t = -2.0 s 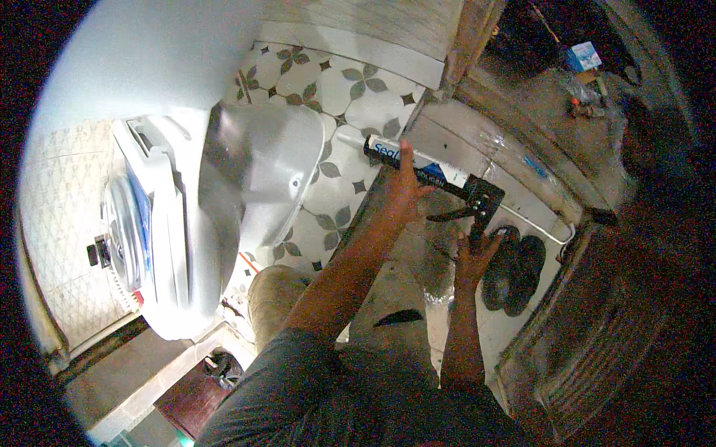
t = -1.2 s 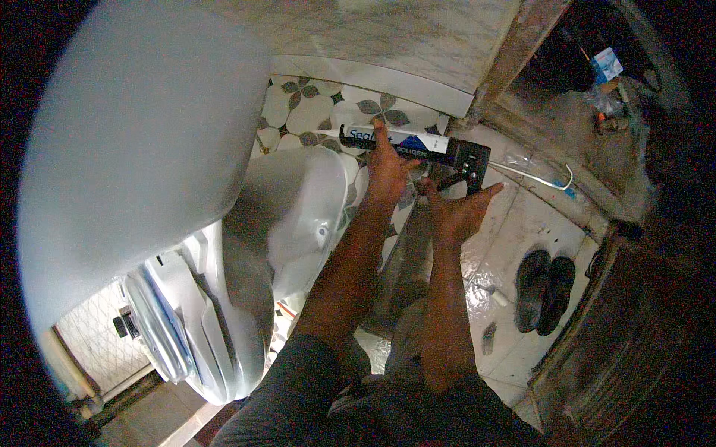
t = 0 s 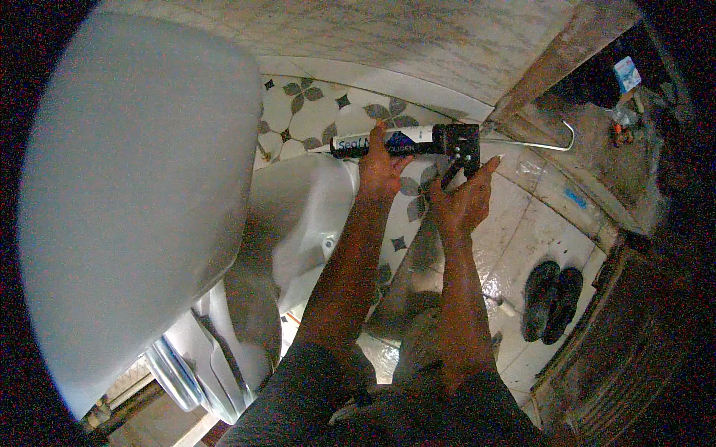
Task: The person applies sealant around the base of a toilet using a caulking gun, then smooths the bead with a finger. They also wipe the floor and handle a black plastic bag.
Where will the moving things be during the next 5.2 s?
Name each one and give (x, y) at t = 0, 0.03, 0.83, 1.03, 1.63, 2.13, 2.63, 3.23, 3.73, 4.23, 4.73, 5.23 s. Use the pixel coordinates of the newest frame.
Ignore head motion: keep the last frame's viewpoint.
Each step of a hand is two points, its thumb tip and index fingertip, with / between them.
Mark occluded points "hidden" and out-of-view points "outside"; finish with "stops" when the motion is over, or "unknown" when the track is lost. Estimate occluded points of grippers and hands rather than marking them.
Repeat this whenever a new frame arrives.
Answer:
black caulking gun with sealant tube: (418, 140) (418, 140) (424, 135) (425, 134) (432, 137) (450, 163) (475, 220) (505, 204) (507, 202) (507, 190) stops
left hand: (407, 137)/(386, 129) (406, 136)/(386, 128) (411, 129)/(391, 122) (413, 130)/(392, 121) (384, 120)/(398, 124) (420, 140)/(417, 144) (473, 198)/(450, 193) (503, 189)/(491, 193) (404, 243)/(391, 246) (408, 252)/(397, 248) (404, 256)/(395, 258) (406, 260)/(396, 260)
right hand: (435, 180)/(500, 162) (435, 179)/(501, 160) (442, 176)/(506, 151) (443, 177)/(505, 150) (451, 173)/(508, 152) (457, 200)/(521, 190) (477, 261)/(508, 256) (506, 250)/(521, 245) (498, 247)/(529, 240) (371, 135)/(354, 130) (303, 143)/(287, 148) (300, 151)/(290, 157)

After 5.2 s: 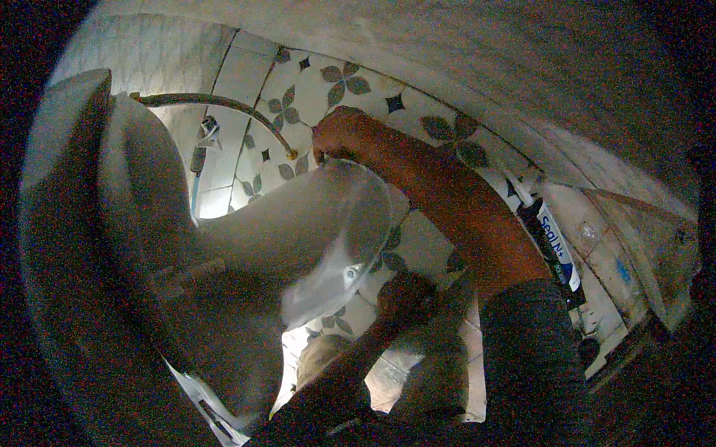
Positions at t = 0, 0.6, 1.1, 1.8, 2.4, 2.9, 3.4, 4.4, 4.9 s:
right hand: (335, 153)/(322, 158) (351, 157)/(348, 150) (375, 152)/(379, 145) (344, 151)/(334, 153) (348, 145)/(337, 148) (334, 148)/(326, 154) (354, 149)/(342, 153) (380, 175)/(391, 154) (357, 139)/(337, 142)

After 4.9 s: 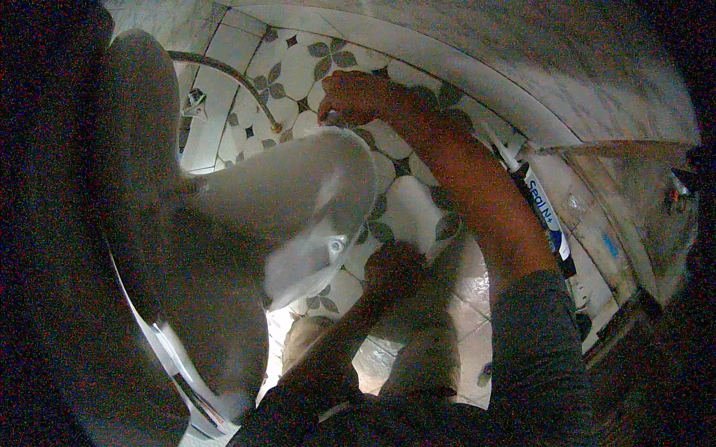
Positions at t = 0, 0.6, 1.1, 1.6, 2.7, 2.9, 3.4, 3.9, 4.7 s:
left hand: (420, 262)/(409, 264) (424, 265)/(409, 267) (422, 263)/(408, 265) (423, 264)/(411, 267) (422, 263)/(409, 266) (422, 261)/(410, 264) (423, 261)/(413, 256) (424, 256)/(414, 255) (409, 295)/(402, 282)
right hand: (342, 113)/(323, 116) (328, 118)/(318, 121) (335, 109)/(299, 101) (319, 118)/(292, 111) (365, 126)/(337, 124) (371, 126)/(343, 124) (380, 141)/(359, 131) (402, 171)/(373, 149) (400, 201)/(385, 172)

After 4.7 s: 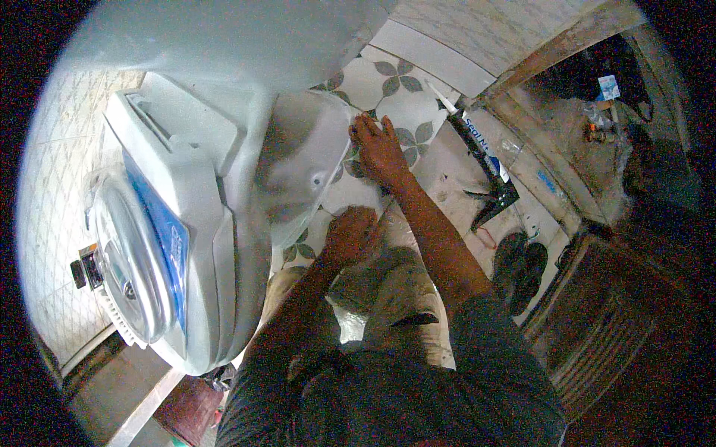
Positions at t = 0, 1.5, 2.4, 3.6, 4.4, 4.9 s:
left hand: (380, 228)/(372, 220) (267, 420)/(267, 425) (273, 427)/(274, 431) (265, 418)/(269, 422) (256, 413)/(258, 418) (251, 408)/(251, 410)
right hand: (365, 150)/(353, 127) (342, 187)/(340, 158) (320, 216)/(323, 191) (280, 238)/(295, 216) (247, 279)/(241, 251) (299, 259)/(296, 231)

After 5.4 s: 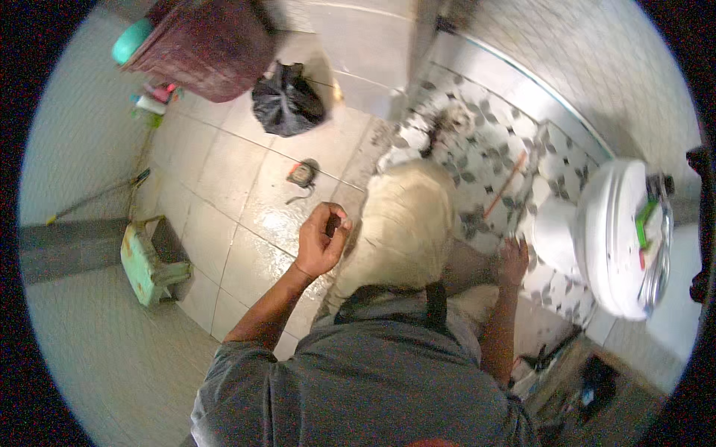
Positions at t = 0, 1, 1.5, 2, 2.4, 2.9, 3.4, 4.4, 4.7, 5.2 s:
black plastic bag: (288, 103) (309, 122) (364, 151) (361, 151) (374, 150) (379, 160) (380, 173) (391, 164) (389, 159) (394, 144)
left hand: (344, 223)/(340, 218) (319, 152)/(313, 154) (350, 143)/(333, 126) (339, 143)/(347, 152) (359, 170)/(359, 152) (373, 169)/(365, 153) (371, 163)/(372, 159) (369, 152)/(371, 162) (362, 145)/(381, 153) (381, 162)/(385, 164)
right hand: (508, 247)/(515, 235) (473, 240)/(487, 221) (449, 166)/(459, 141) (368, 148)/(381, 112) (372, 174)/(375, 154) (382, 177)/(382, 182) (389, 174)/(385, 179) (410, 154)/(431, 134) (397, 168)/(399, 136) (395, 182)/(391, 161)

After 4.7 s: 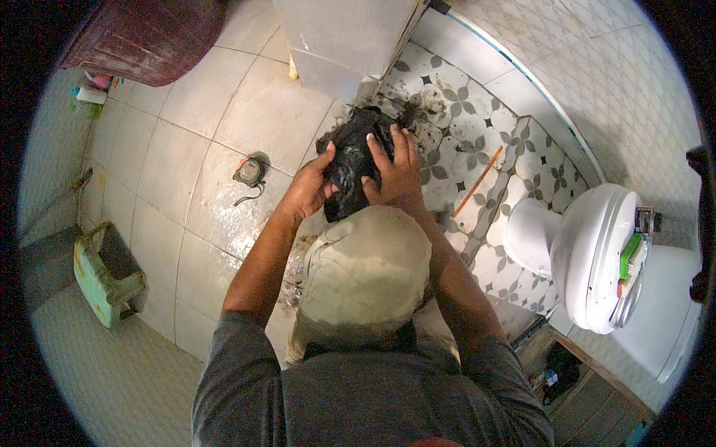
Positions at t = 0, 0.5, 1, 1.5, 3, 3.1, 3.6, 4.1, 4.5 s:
black plastic bag: (358, 160) (363, 138) (353, 152) (306, 123) (294, 126) stops
left hand: (326, 144)/(349, 153) (347, 160)/(351, 162) (320, 161)/(336, 160) (272, 145)/(271, 140) (278, 194)/(277, 184) (279, 189)/(280, 179) (274, 169)/(272, 159) (407, 158)/(411, 137) (412, 164)/(417, 133)
right hand: (368, 174)/(373, 135) (364, 186)/(359, 161) (353, 194)/(350, 178) (497, 258)/(494, 253) (461, 258)/(460, 241) (471, 253)/(471, 232) (458, 250)/(459, 234) (482, 252)/(484, 237) (541, 201)/(536, 194)

